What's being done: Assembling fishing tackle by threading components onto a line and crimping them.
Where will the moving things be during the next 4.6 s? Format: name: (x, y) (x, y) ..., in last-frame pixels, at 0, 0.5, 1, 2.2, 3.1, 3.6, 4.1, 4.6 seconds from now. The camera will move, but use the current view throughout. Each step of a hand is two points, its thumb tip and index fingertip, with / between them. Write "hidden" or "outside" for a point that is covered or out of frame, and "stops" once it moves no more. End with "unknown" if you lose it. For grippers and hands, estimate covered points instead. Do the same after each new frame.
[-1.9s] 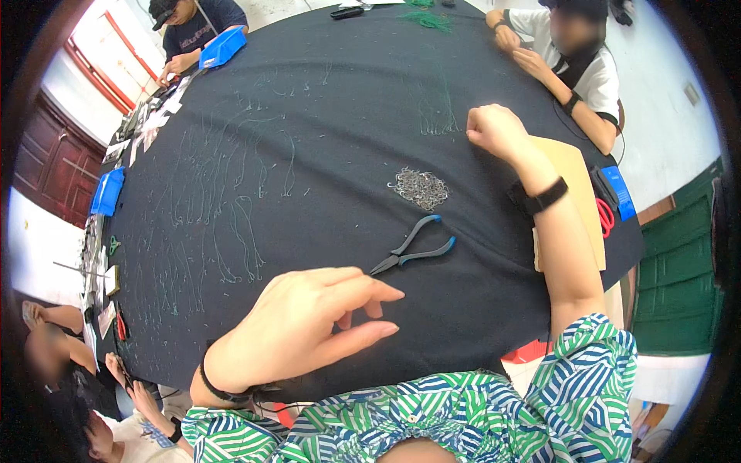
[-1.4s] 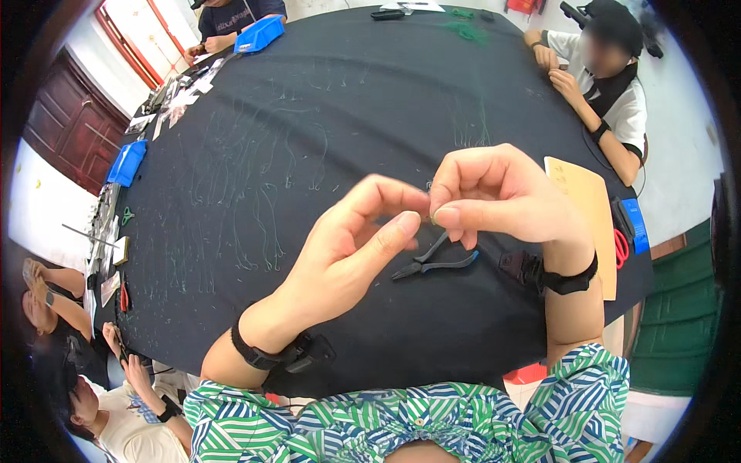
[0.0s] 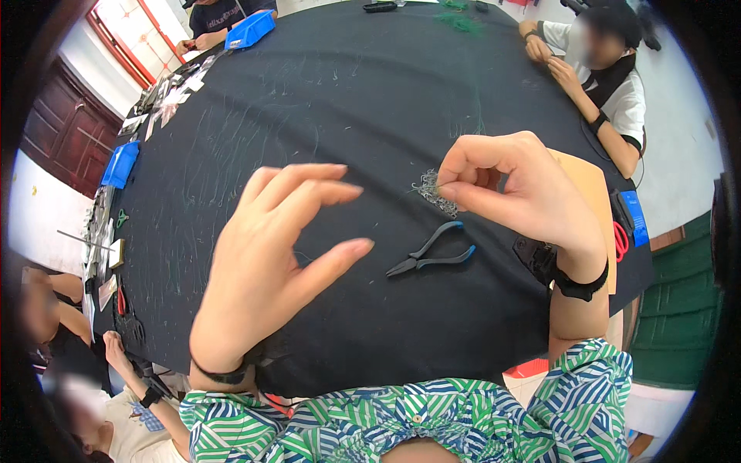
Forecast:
thin green fishing line: (417, 189) (418, 211) (376, 258) (394, 198) stops
small metal swivel: hidden hidden hidden (443, 170) (418, 188) (400, 200) stops
left hand: (351, 247)/(345, 195) (406, 218)/(403, 212) (389, 206)/(392, 211) (386, 198)/(390, 204) (401, 208)/(399, 217) (390, 202)/(391, 210) (387, 201)/(390, 208) (384, 198)/(394, 208)
right hand: (455, 192)/(459, 188) (440, 214)/(441, 205) (484, 175)/(482, 170) (454, 171)/(457, 166) (420, 209)/(425, 203) (415, 206)/(424, 195) (421, 192)/(425, 187) (419, 197)/(423, 192)

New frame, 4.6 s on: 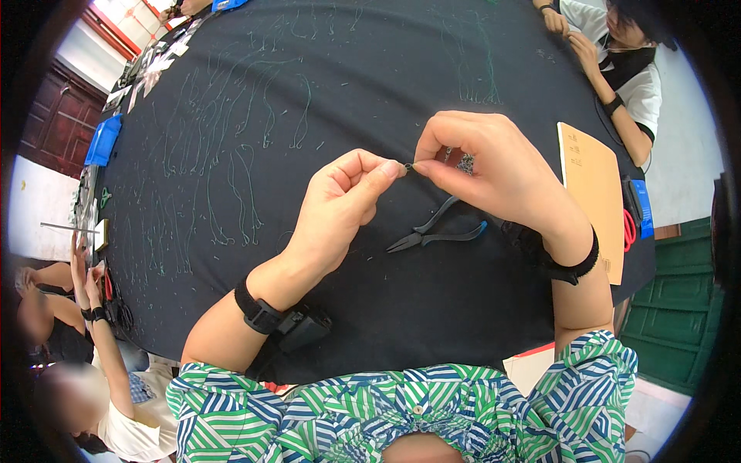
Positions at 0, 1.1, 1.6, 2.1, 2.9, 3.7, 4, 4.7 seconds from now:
thin green fishing line: (406, 167) hidden (398, 167) (402, 166) (390, 154) (404, 151) (405, 152) (406, 179)
small metal swivel: (410, 166) hidden hidden hidden hidden (361, 141) (367, 144) (401, 169)
left hand: (388, 163)/(399, 175) (392, 168)/(398, 179) (387, 164)/(394, 176) (394, 166)/(395, 170) (377, 153)/(384, 160) (350, 135)/(356, 139) (353, 136)/(360, 140) (387, 161)/(389, 159)
right hand: (429, 164)/(435, 159) (411, 187)/(407, 162) (414, 169)/(417, 161) (419, 168)/(425, 157) (416, 137)/(404, 151) (556, 46)/(526, 53) (572, 52)/(546, 43) (470, 97)/(458, 90)

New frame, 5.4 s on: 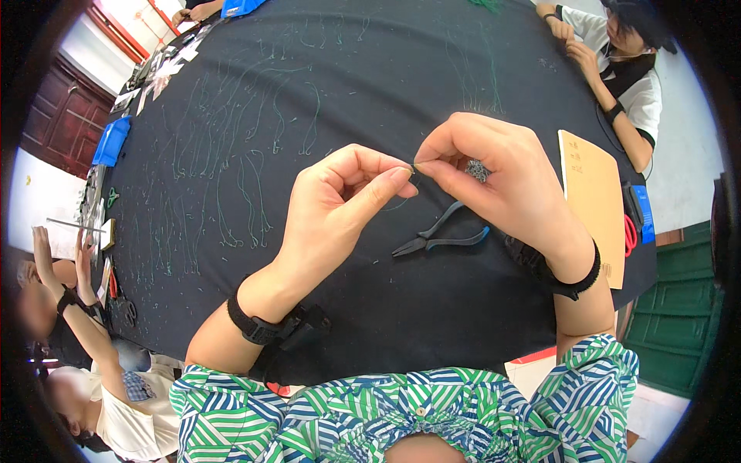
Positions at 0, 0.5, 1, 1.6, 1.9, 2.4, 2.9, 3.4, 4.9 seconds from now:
left hand: (398, 173)/(404, 169) (399, 175)/(398, 173) (399, 170)/(406, 169) (397, 169)/(405, 165) (398, 170)/(404, 166) (399, 175)/(402, 172) (399, 171)/(406, 167) (398, 170)/(404, 167) (390, 168)/(388, 170)
right hand: (437, 167)/(438, 157) (434, 173)/(438, 163) (439, 162)/(444, 156) (437, 165)/(437, 161) (438, 167)/(439, 163) (435, 172)/(438, 166) (435, 164)/(439, 162) (436, 169)/(437, 169) (423, 177)/(427, 173)

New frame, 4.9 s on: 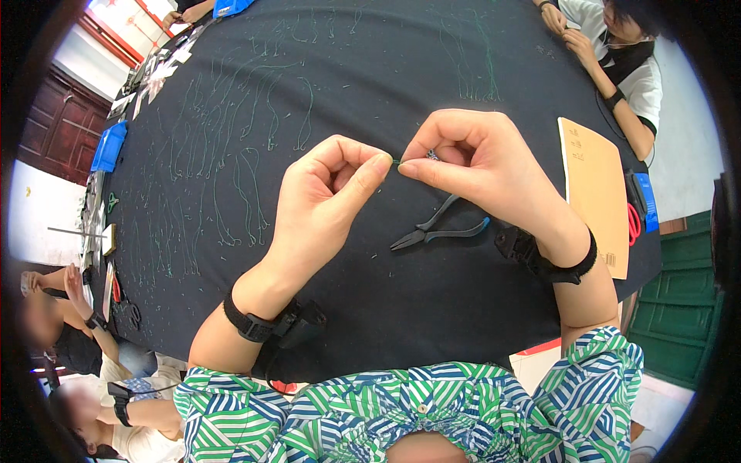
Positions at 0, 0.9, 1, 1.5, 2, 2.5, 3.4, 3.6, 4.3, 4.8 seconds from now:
thin green fishing line: (391, 185) (383, 196) (382, 196) (393, 204) (394, 205) (388, 200) (390, 200) (390, 200) (391, 203) (394, 205)
right hand: (417, 169)/(422, 165) (403, 182)/(389, 161) (399, 178)/(395, 166) (405, 169)/(414, 168) (412, 169)/(416, 170) (410, 160)/(414, 161) (417, 155)/(420, 157) (418, 156)/(422, 159) (419, 163)/(423, 164) (417, 168)/(422, 165)

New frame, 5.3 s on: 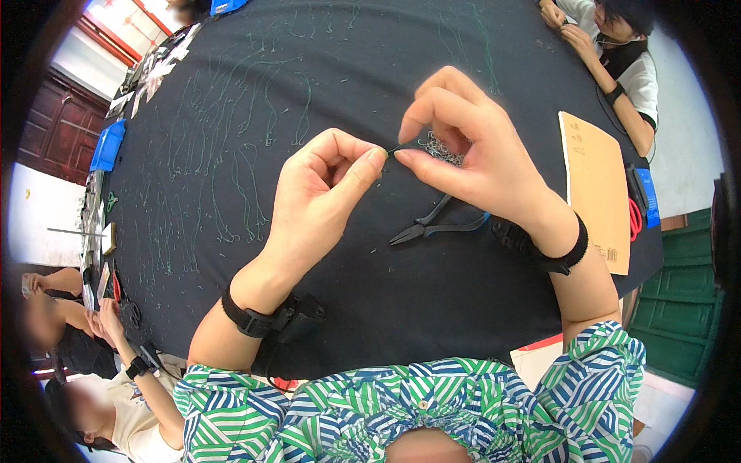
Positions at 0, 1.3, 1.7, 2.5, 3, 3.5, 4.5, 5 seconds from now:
thin green fishing line: (384, 176) (383, 178) (380, 176) (383, 208) (375, 137) (380, 186) (385, 198) (388, 183)
left hand: (381, 157)/(378, 159) (381, 160)/(376, 160) (374, 158)/(369, 162) (367, 147)/(368, 155) (354, 138)/(351, 144) (363, 145)/(353, 150) (373, 158)/(364, 161) (372, 163)/(366, 162)
right hand: (411, 157)/(415, 139) (416, 161)/(417, 159) (407, 161)/(390, 145) (378, 174)/(378, 180) (386, 171)/(394, 145) (401, 165)/(409, 155) (408, 160)/(405, 149) (409, 160)/(405, 153)

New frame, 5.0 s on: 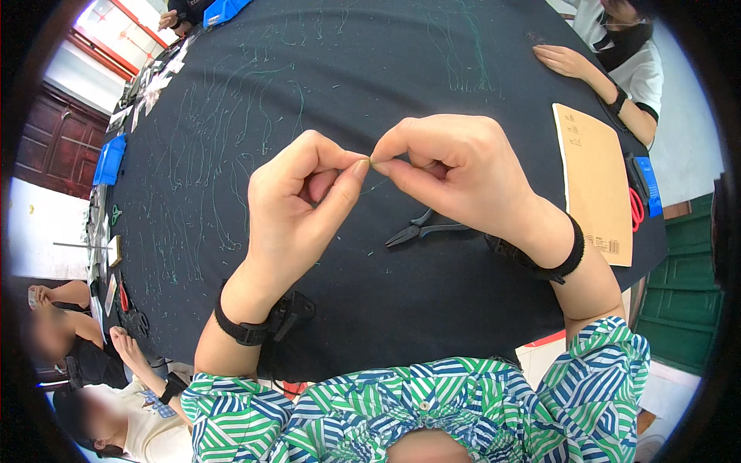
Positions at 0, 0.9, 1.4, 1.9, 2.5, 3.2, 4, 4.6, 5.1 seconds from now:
thin green fishing line: (374, 188) (368, 193) (372, 192) (376, 202) (373, 198) (378, 192) (383, 201) (378, 191) (379, 196)
left hand: (358, 168)/(352, 168) (351, 157)/(341, 160) (355, 164)/(342, 167) (361, 168)/(350, 170) (357, 167)/(343, 169) (361, 177)/(349, 176) (364, 183)/(351, 180) (359, 176)/(345, 177) (363, 183)/(350, 180)
right hand: (394, 164)/(388, 156) (388, 171)/(396, 165) (393, 174)/(405, 162) (393, 164)/(390, 155) (387, 172)/(397, 157) (396, 166)/(404, 158) (402, 177)/(402, 164) stops

